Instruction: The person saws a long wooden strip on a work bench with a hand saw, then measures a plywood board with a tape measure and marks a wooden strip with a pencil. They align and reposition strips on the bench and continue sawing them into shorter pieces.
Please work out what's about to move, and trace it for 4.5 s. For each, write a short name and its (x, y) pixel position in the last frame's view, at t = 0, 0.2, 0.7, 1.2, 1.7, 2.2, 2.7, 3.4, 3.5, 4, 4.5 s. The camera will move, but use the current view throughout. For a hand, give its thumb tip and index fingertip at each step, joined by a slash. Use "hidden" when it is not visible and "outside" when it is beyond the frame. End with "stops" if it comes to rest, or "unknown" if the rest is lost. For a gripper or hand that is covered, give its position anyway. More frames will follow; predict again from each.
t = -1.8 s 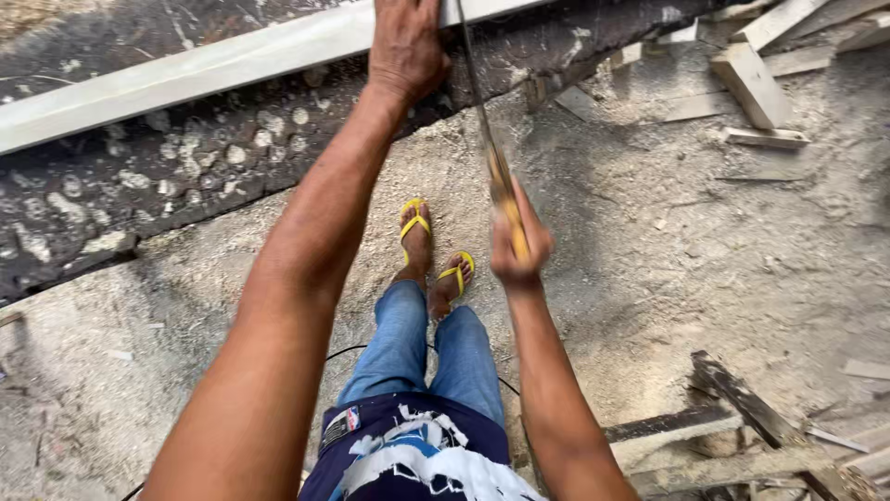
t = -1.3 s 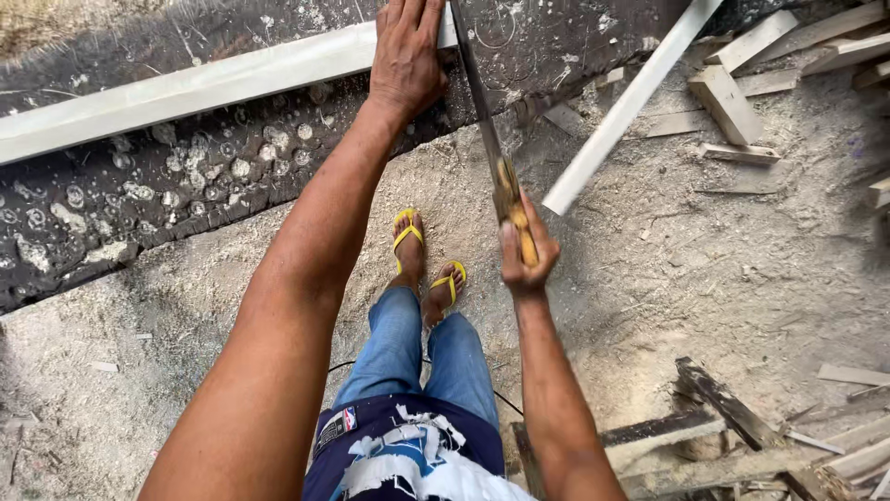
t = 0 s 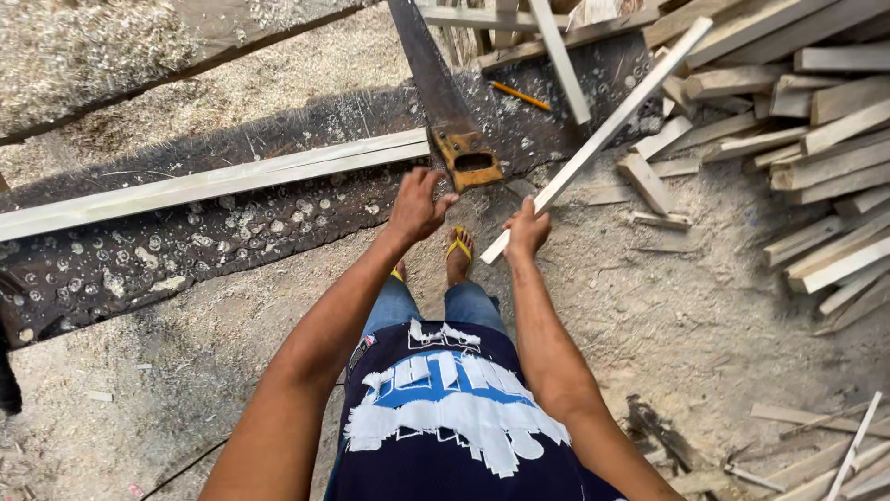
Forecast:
short pale wooden strip: (598, 141) (608, 149) (492, 163) (312, 249) (111, 285) (19, 297) hidden hidden hidden outside outside
left hand: (460, 200)/(445, 174) (492, 223)/(478, 214) (369, 170)/(369, 190) (198, 234)/(174, 249) (141, 304)/(128, 315) (63, 282)/(63, 282) outside outside outside outside outside
right hand: (529, 191)/(527, 203) (538, 173)/(521, 181) (477, 172)/(482, 137) (337, 216)/(322, 201) (213, 229)/(178, 221) (134, 237)/(112, 218) outside outside outside outside outside

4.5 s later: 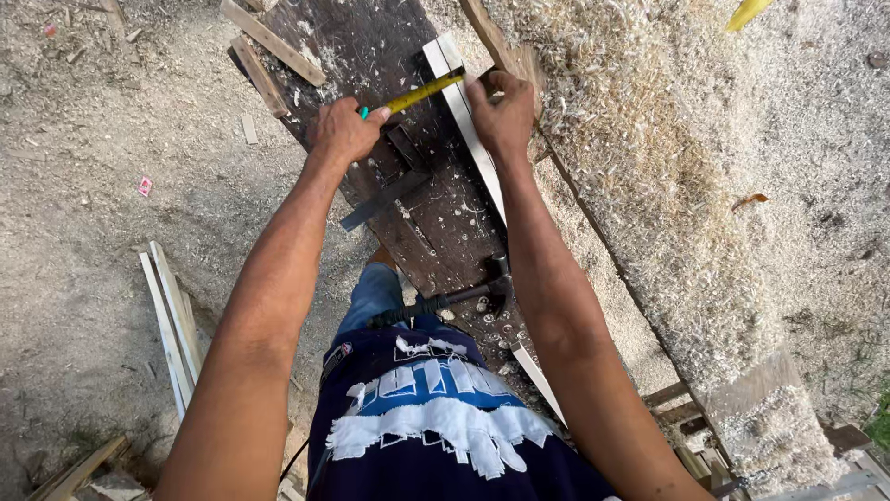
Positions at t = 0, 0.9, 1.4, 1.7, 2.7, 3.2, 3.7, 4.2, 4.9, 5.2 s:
tape measure with yellow blade: (362, 118) (363, 122) (365, 118) (366, 120) (139, 128) outside outside outside outside outside
left hand: (387, 112)/(356, 106) (387, 118)/(357, 121) (388, 114)/(358, 120) (387, 116)/(358, 122) (133, 99)/(175, 115) outside outside outside outside outside
right hand: (465, 93)/(490, 83) (451, 126)/(483, 110) (453, 122)/(485, 108) (452, 123)/(484, 106) (105, 157)/(126, 90) outside outside outside outside outside

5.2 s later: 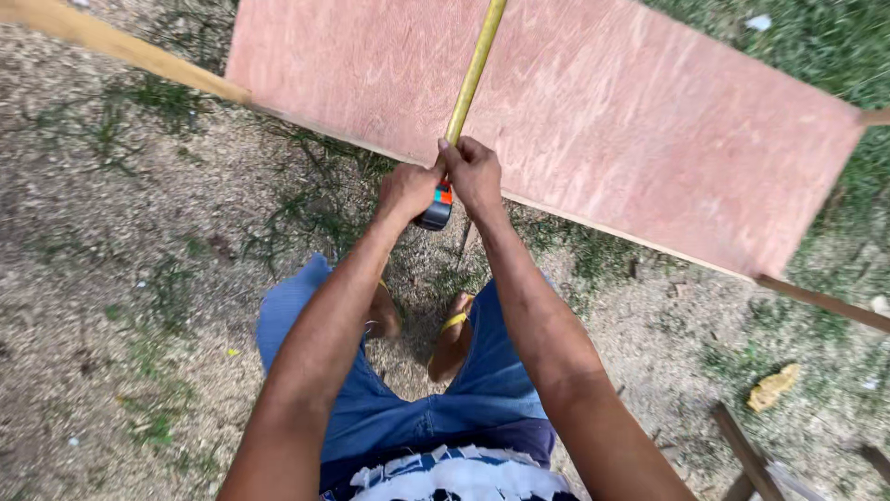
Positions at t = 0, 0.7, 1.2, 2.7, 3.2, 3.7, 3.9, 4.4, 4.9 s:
tape measure with yellow blade: (435, 206) (421, 214) (428, 212) (419, 205) (415, 208) (413, 211) stops
left hand: (449, 161)/(432, 187) (430, 181)/(414, 193) (432, 175)/(416, 188) (427, 164)/(413, 182) (428, 170)/(412, 178) (428, 174)/(407, 186) (425, 175)/(404, 190) (419, 162)/(403, 186) (418, 164)/(399, 189)
right hand: (439, 138)/(443, 158) (453, 97)/(463, 106) (454, 104)/(457, 105) (434, 149)/(442, 137) (430, 155)/(438, 137) (429, 159)/(438, 139) (427, 158)/(435, 139) stops

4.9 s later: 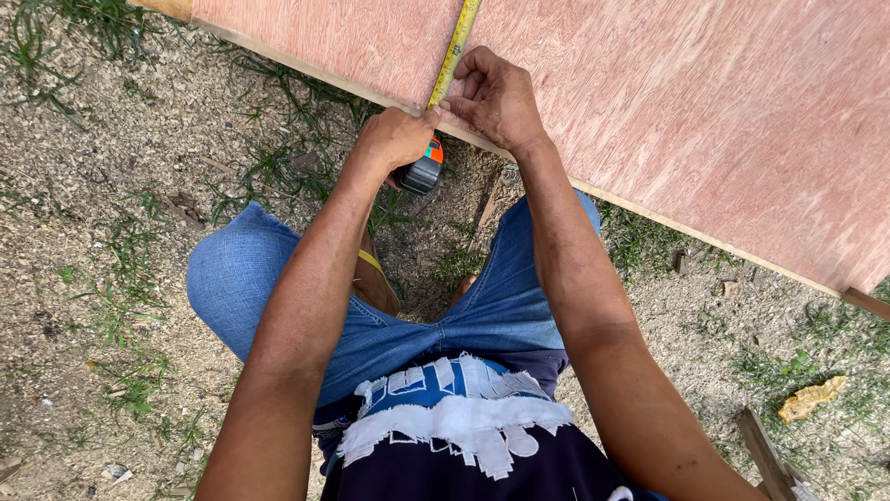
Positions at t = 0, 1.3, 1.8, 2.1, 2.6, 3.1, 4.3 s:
left hand: (437, 108)/(411, 140) (453, 107)/(426, 135) (445, 107)/(423, 135) (442, 109)/(426, 126) (441, 107)/(419, 127) (441, 105)/(418, 127) (439, 106)/(424, 121)
right hand: (443, 101)/(457, 79) (472, 66)/(483, 66) (468, 63)/(484, 65) stops

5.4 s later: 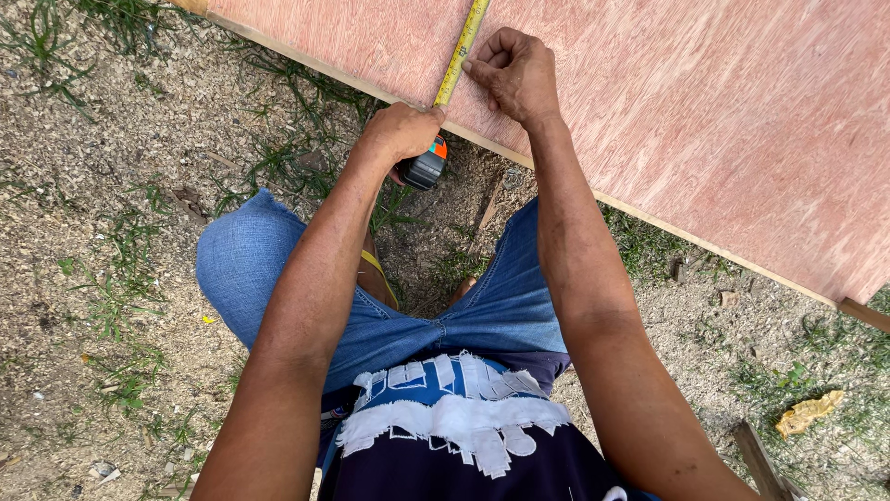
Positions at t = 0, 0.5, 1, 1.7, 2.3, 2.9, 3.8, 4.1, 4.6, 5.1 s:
tape measure with yellow blade: (424, 163) (424, 165) (422, 166) (417, 166) (521, 365) outside outside outside outside outside
left hand: (443, 106)/(421, 131) (441, 109)/(425, 128) (441, 109)/(420, 133) (442, 114)/(420, 144) (557, 290)/(546, 314) outside outside outside outside outside
right hand: (469, 60)/(482, 67) (471, 66)/(484, 71) (469, 62)/(482, 70) (454, 54)/(462, 57) (625, 307)/(601, 315) outside outside outside outside outside

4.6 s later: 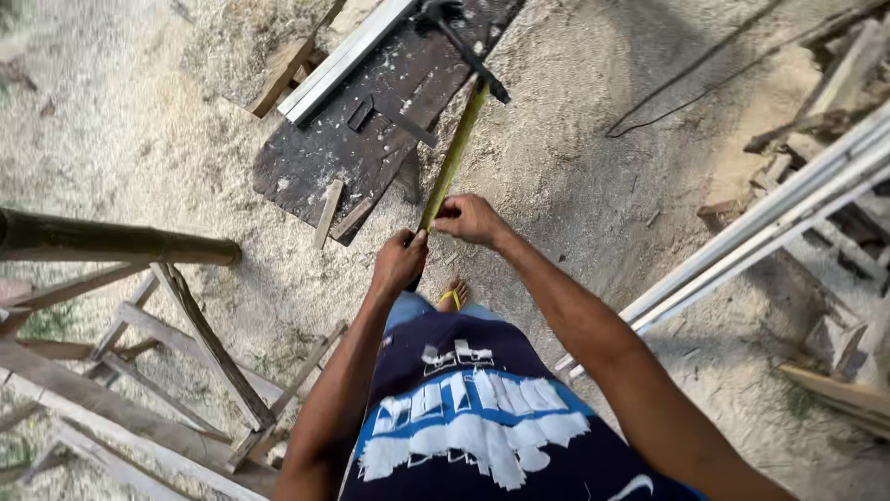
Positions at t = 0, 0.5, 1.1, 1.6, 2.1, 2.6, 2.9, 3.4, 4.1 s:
tape measure with yellow blade: (413, 264) (408, 143) (545, 22) outside outside outside outside outside outside
left hand: (424, 235)/(421, 251) (414, 115)/(408, 129) outside/(544, 10) outside outside outside outside outside outside
right hand: (434, 227)/(437, 224) (419, 117)/(422, 125) outside/(556, 7) outside outside outside outside outside outside

